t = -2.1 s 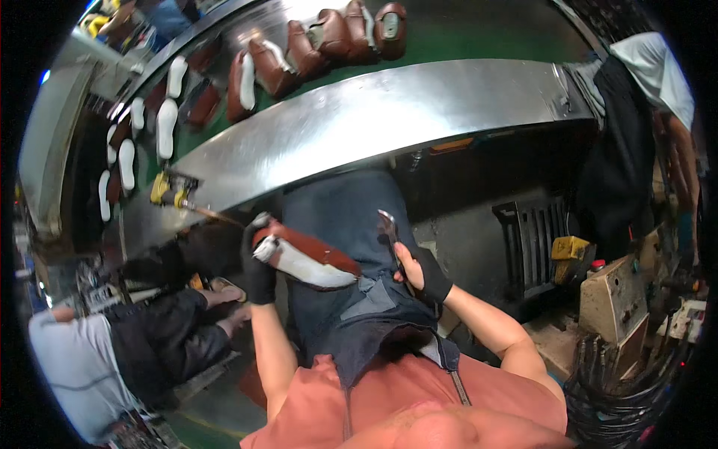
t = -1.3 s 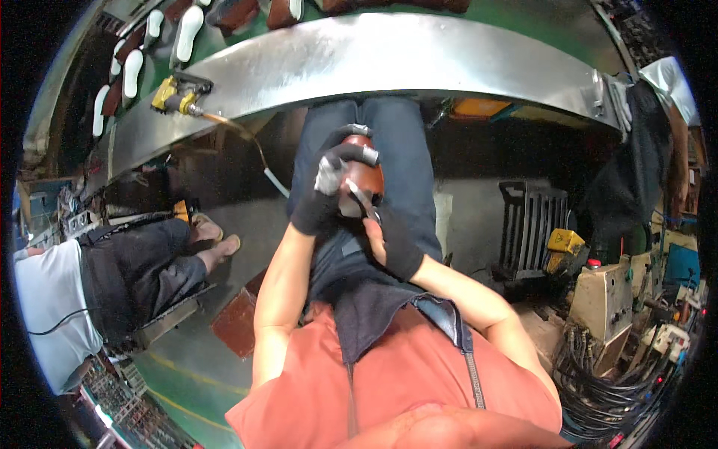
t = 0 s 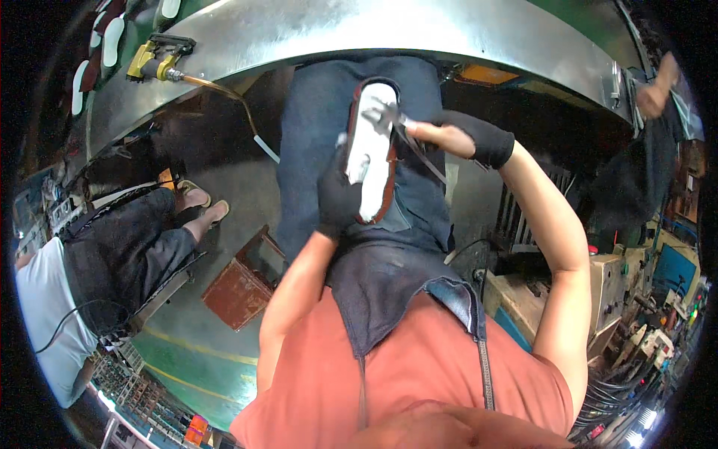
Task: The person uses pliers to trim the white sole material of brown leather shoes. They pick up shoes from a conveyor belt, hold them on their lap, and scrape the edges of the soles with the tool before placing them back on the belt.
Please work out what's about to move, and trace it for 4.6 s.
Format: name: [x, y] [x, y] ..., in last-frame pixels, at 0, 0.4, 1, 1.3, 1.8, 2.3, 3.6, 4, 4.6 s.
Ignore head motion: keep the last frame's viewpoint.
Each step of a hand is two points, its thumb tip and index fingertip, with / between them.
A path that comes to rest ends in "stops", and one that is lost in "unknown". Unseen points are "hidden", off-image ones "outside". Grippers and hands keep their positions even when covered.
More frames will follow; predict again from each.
metal pliers: [395, 121] [399, 151] [408, 174] [379, 189] [452, 172] [414, 163] [425, 144] [418, 157] [433, 164]
brown leather shoe with white sole: [371, 149] [377, 152] [377, 151] [383, 139] [360, 164] [400, 134] [403, 128] [396, 133] [357, 132]
left hand: [359, 160]/[348, 138] [356, 137]/[347, 121] [355, 188]/[365, 178] [381, 192]/[372, 172] [334, 208]/[315, 168] [388, 174]/[372, 144] [397, 128]/[378, 103] [369, 101]/[393, 105] [348, 117]/[335, 95]
right hand: [406, 127]/[412, 147] [406, 148]/[417, 178] [419, 180]/[428, 200] [395, 201]/[405, 198] [457, 192]/[455, 204] [430, 180]/[440, 184] [439, 160]/[451, 165] [432, 173]/[448, 174] [438, 179]/[431, 202]

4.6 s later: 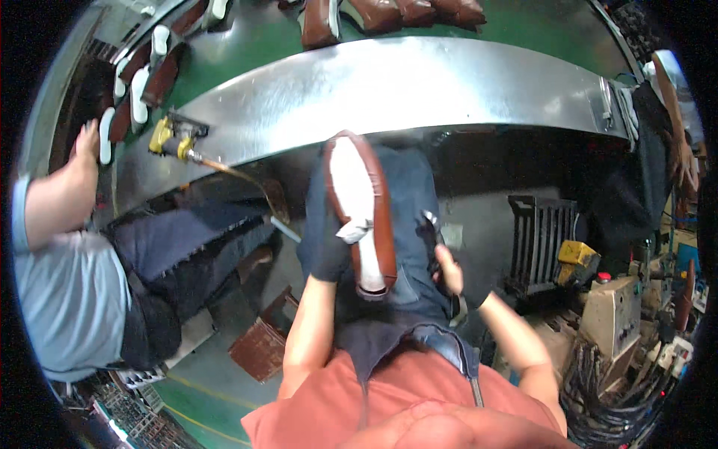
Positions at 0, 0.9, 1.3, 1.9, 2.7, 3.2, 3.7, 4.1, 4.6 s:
metal pliers: [432, 233] [414, 197] [409, 201] [420, 200] [381, 228] [389, 277] [416, 329] [411, 282] [401, 207]
brown leather shoe with white sole: [360, 213] [264, 22] [264, 22] [264, 22] [264, 22] hidden hidden hidden hidden
brown leather shoe with white sole: [416, 11] outside outside outside [380, 233] [354, 257] [374, 287] [374, 282] [374, 226]
left hand: [350, 203]/[337, 181] [434, 16]/outside [458, 11]/outside [419, 8]/[422, 7] [350, 162]/[375, 170] [331, 227]/[347, 214] [368, 279]/[376, 258] [361, 250]/[371, 240] [370, 214]/[359, 199]
right hand: [437, 248]/[433, 268] [415, 204]/[414, 186] [413, 213]/[412, 202] [426, 211]/[420, 224] [396, 231]/[373, 245] [383, 284]/[384, 275] [408, 332]/[406, 308] [408, 323]/[407, 302] [405, 219]/[403, 236]

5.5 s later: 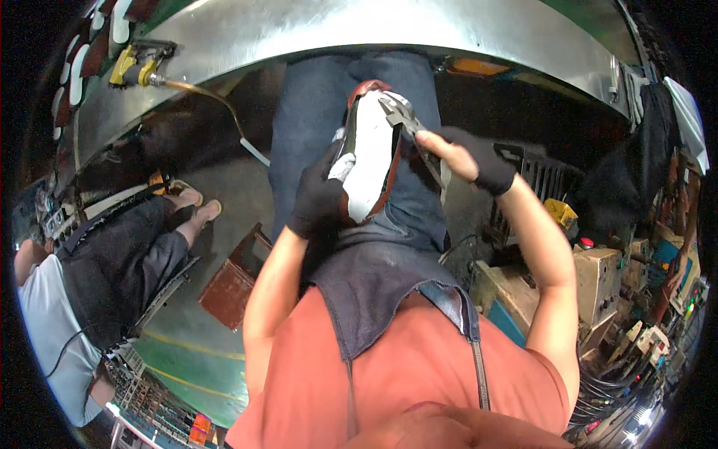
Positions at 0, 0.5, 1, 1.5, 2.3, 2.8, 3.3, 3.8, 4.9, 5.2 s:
metal pliers: [408, 123] [423, 149] [407, 173] [386, 183] [406, 166] [402, 173] [404, 177] [412, 179] [390, 127] [421, 152]
brown leather shoe with white sole: [370, 152] [392, 141] [376, 154] [382, 140] [372, 141] [377, 128] [367, 134] [344, 139] outside outside
brown leather shoe with white sole: hidden hidden hidden hidden hidden hidden hidden hidden outside [290, 99]
left hand: [358, 162]/[349, 139] [379, 126]/[366, 103] [353, 202]/[350, 182] [382, 201]/[360, 166] [339, 159]/[340, 147] [367, 156]/[339, 128] [359, 128]/[352, 118] [338, 150]/[332, 133] outside [233, 107]/[215, 82]
right hand: [418, 132]/[414, 149] [436, 153]/[452, 174] [420, 189]/[428, 198] [401, 211]/[417, 204] [426, 183]/[441, 190] [417, 186]/[432, 180] [417, 192]/[432, 193] [424, 186]/[409, 207] [399, 138]/[392, 138] [427, 162]/[414, 170]

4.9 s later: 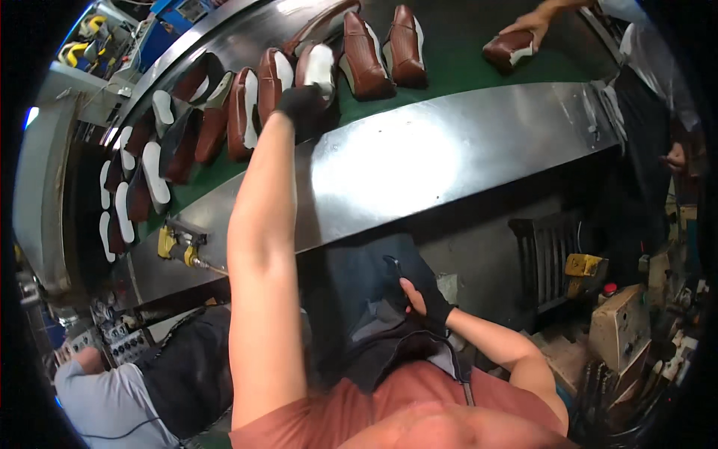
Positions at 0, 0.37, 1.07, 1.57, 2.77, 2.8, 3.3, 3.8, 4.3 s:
metal pliers: [396, 272] [421, 292] [362, 316] [395, 378] [388, 306] [387, 304] [367, 319] [404, 308] [388, 344]
brown leather shoe with white sole: [317, 81] [314, 277] [361, 305] [360, 359] [379, 311] [379, 309] [384, 298] stops
left hand: [322, 107]/[317, 98] [270, 295]/[253, 275] [327, 278]/[353, 271] [341, 339]/[352, 324] [369, 327]/[363, 302] [367, 329]/[363, 304] [386, 286]/[363, 263] [381, 325]/[371, 312] [392, 339]/[370, 314]
right hand: [402, 282]/[400, 278] [424, 302]/[419, 304] [380, 315]/[362, 334] [396, 379]/[393, 366] [399, 313]/[415, 305] [400, 314]/[421, 304] [386, 335]/[405, 323] [415, 318]/[437, 321] [396, 353]/[405, 347]

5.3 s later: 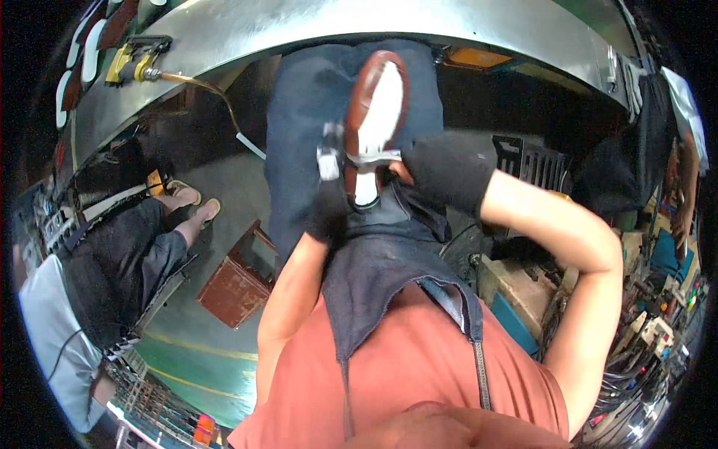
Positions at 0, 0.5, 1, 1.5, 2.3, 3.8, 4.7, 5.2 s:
metal pliers: [377, 158] [376, 163] [385, 116] [449, 126] [405, 152] [421, 152] [422, 159] [404, 109]
brown leather shoe with white sole: [374, 123] [355, 118] [353, 122] [356, 129] [366, 138] [395, 110] [325, 57] outside
left hand: [367, 160]/[363, 131] [339, 120]/[347, 119] [370, 158]/[352, 130] [348, 190]/[322, 144] [373, 167]/[342, 130] [389, 141]/[352, 115] [313, 121]/[321, 110] outside
right hand: [398, 170]/[419, 164] [398, 182]/[412, 171] [401, 137]/[421, 139] [462, 155]/[460, 174] [421, 162]/[442, 174] [434, 167]/[448, 166] [427, 171]/[415, 194] [411, 114]/[401, 109]

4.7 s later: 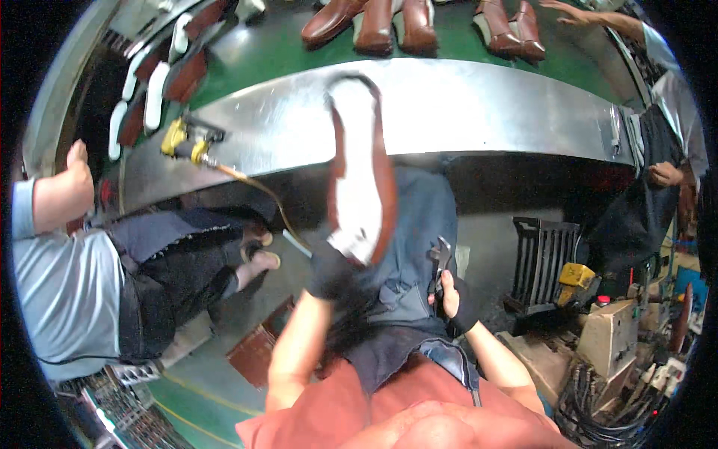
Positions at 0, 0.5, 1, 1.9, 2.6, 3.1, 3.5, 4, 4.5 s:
metal pliers: [441, 260] [427, 216] [417, 214] [398, 272] [383, 252] [424, 352] [427, 348] [410, 293] [431, 229]
brown leather shoe with white sole: [360, 168] [254, 45] [254, 45] [254, 45] [254, 45] hidden hidden hidden hidden
brown leather shoe with white sole: hidden outside outside [388, 268] [386, 243] [396, 306] [401, 307] [377, 262] [407, 241]
left hand: [350, 233]/[356, 221] [429, 20]/outside outside [393, 209]/[399, 205] [382, 218]/[385, 207] [397, 303]/[398, 281] [409, 302]/[407, 295] [355, 237]/[377, 233] [413, 260]/[386, 229]
right hand: [444, 272]/[434, 290] [432, 221]/[424, 215] [424, 222]/[414, 220] [410, 294]/[395, 307] [393, 275]/[388, 280] [426, 358]/[420, 334] [422, 356]/[420, 334] [423, 311]/[422, 302] [444, 242]/[450, 253]

